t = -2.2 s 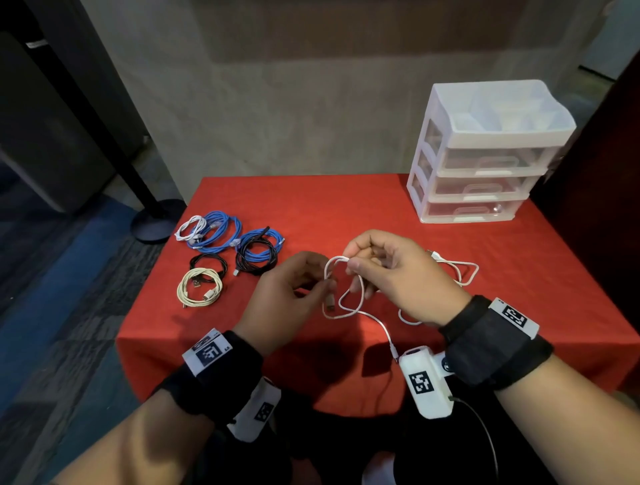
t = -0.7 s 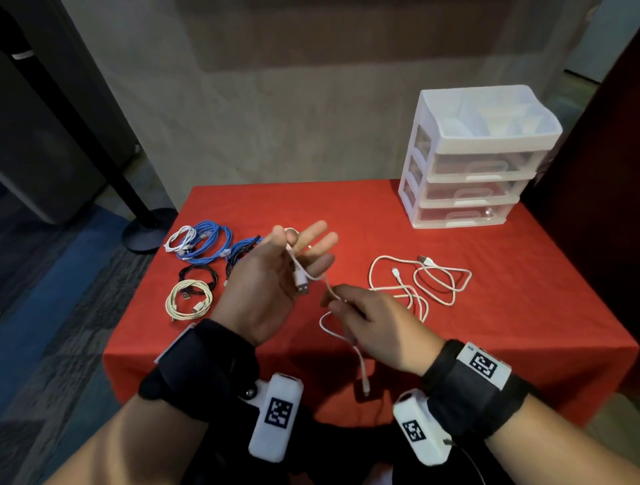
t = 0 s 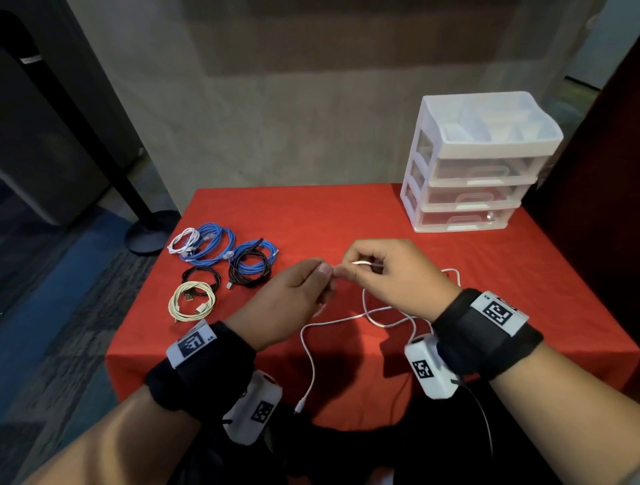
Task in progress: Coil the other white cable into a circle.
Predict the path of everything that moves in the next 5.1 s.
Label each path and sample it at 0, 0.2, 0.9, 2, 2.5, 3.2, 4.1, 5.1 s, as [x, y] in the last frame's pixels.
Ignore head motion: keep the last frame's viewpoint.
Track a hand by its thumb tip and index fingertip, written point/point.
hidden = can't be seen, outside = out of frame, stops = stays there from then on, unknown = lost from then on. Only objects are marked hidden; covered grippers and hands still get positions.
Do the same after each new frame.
white USB cable with orange-tipped plug: [350, 305] [335, 291] [257, 208] [321, 289] [324, 314] [321, 303] [311, 276] [331, 269]
left hand: [327, 262]/[330, 289] [306, 254]/[307, 280] [170, 189]/[165, 201] [314, 251]/[312, 277] [319, 272]/[329, 304] [313, 269]/[313, 292] [286, 246]/[298, 263] [306, 241]/[321, 266]
right hand: [334, 270]/[349, 276] [355, 336]/[350, 321] [414, 276]/[415, 244] [321, 296]/[328, 298] [327, 285]/[339, 287] [327, 291]/[331, 299] [353, 273]/[351, 279] [322, 286]/[320, 272]

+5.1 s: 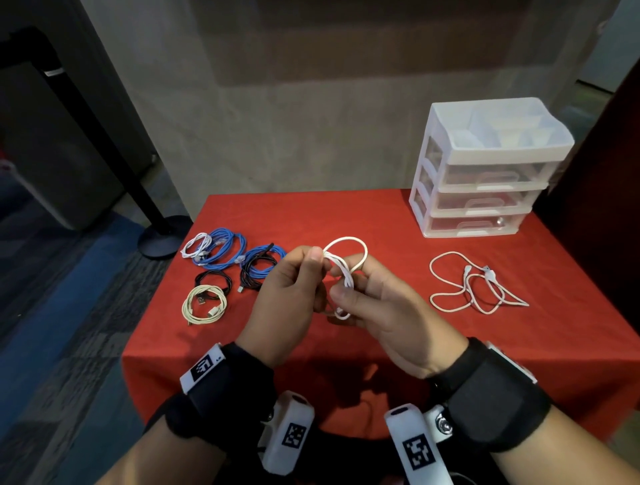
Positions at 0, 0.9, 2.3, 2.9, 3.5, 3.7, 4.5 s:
white USB cable with orange-tipped plug: [342, 274] [316, 259] [332, 285] [331, 339] [319, 357] [331, 348] [339, 303]
left hand: [317, 246]/[332, 271] [290, 230]/[301, 252] [305, 256]/[320, 269] [318, 273]/[331, 271] [332, 259]/[353, 299] [334, 266]/[359, 310] [323, 263]/[335, 280]
right hand: [334, 291]/[331, 277] [393, 274]/[401, 282] [329, 311]/[333, 302] [335, 300]/[327, 302] [340, 324]/[336, 312] [351, 308]/[353, 304] [353, 298]/[354, 303]

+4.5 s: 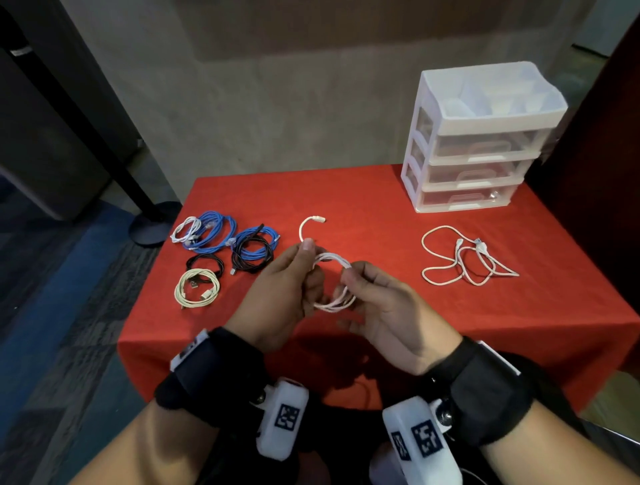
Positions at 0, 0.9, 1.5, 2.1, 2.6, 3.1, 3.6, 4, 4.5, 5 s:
white USB cable with orange-tipped plug: [330, 280] [324, 288] [335, 284] [341, 292] [337, 294] [337, 280] [330, 281] [316, 290] [220, 277] [224, 281]
left hand: [312, 240]/[325, 257] [314, 287]/[324, 296] [323, 251]/[329, 274] [333, 258]/[327, 286] [326, 259]/[328, 283] [326, 244]/[331, 260] [325, 249]/[332, 261] [305, 265]/[307, 273] [214, 260]/[208, 267] [216, 253]/[205, 247]
right hand: [343, 274]/[344, 279] [337, 269]/[336, 270] [351, 274]/[346, 269] [354, 263]/[353, 260] [343, 279]/[332, 282] [340, 280]/[335, 268] [346, 283]/[336, 265] [331, 287]/[328, 277] [387, 277]/[386, 279] [437, 296]/[433, 282]

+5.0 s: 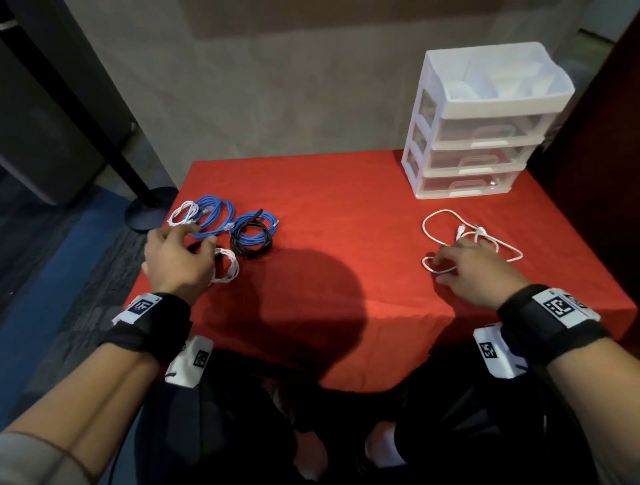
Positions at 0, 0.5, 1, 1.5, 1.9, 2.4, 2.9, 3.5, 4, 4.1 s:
white USB cable: [468, 238] [434, 253] [375, 271] [365, 287] [393, 291] [381, 292] [377, 301] [373, 303] [367, 323] [365, 326]
left hand: [215, 238]/[204, 232] [371, 277]/[383, 266] [332, 290]/[330, 287] [357, 228]/[366, 240] [325, 229]/[339, 230] [320, 242]/[330, 253] [342, 272]/[366, 271] [338, 268]/[335, 275] [335, 298]/[337, 294] [344, 290]/[333, 304]
right hand: [436, 282]/[432, 269] [382, 269]/[379, 270] [408, 275]/[419, 266] [376, 250]/[377, 250] [394, 258]/[396, 254] [379, 274]/[380, 271] [365, 270]/[380, 270] [356, 258]/[354, 251] [348, 271]/[355, 268] [348, 279]/[352, 274]

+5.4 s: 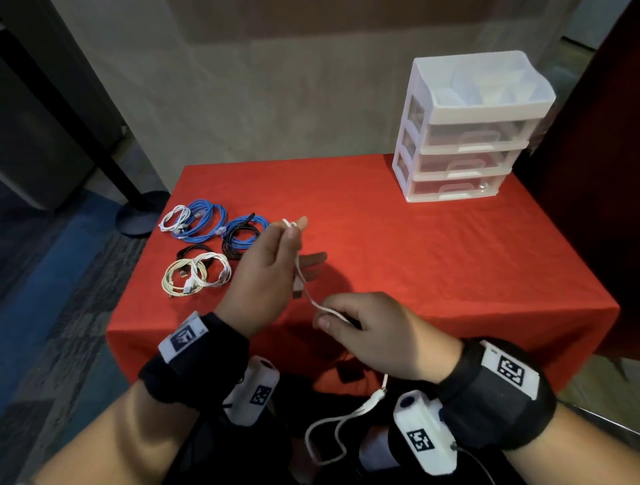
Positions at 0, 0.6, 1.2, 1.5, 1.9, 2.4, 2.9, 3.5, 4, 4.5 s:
white USB cable: [330, 315] [366, 312] [353, 303] [333, 283] [301, 274] [352, 287] [327, 282] [330, 283] [342, 275] [339, 267]
left hand: [298, 229]/[306, 240] [338, 269]/[347, 283] [326, 260]/[333, 282] [298, 258]/[304, 276] [278, 228]/[300, 229] [334, 266]/[348, 292] [312, 262]/[310, 287] [313, 255]/[320, 283] [325, 263]/[335, 276] [319, 242]/[327, 256]
right hand: [322, 317]/[324, 328] [352, 256]/[357, 263] [351, 263]/[349, 271] [371, 260]/[363, 266] [322, 327]/[330, 338] [348, 267]/[339, 264] [351, 271]/[344, 271] [342, 280]/[325, 275] [341, 292]/[337, 265] [344, 286]/[348, 272]

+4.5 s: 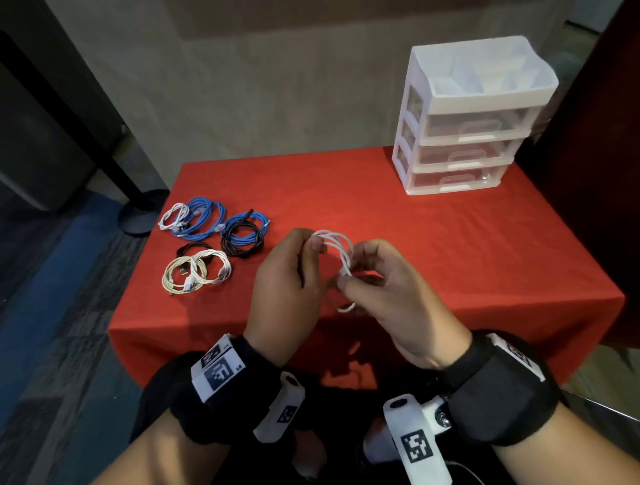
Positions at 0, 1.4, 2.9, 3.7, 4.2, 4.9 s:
white USB cable: [336, 262] [317, 259] [348, 270] [335, 303] [341, 333] [345, 300]
left hand: [316, 237]/[324, 252] [297, 235]/[313, 247] [325, 245]/[347, 260] [305, 252]/[329, 260] [324, 248]/[332, 229] [332, 258]/[344, 262]
right hand: [342, 281]/[346, 267] [347, 260]/[344, 255] [370, 272]/[357, 272] [321, 313]/[319, 268] [337, 281]/[338, 280] [353, 278]/[349, 285]

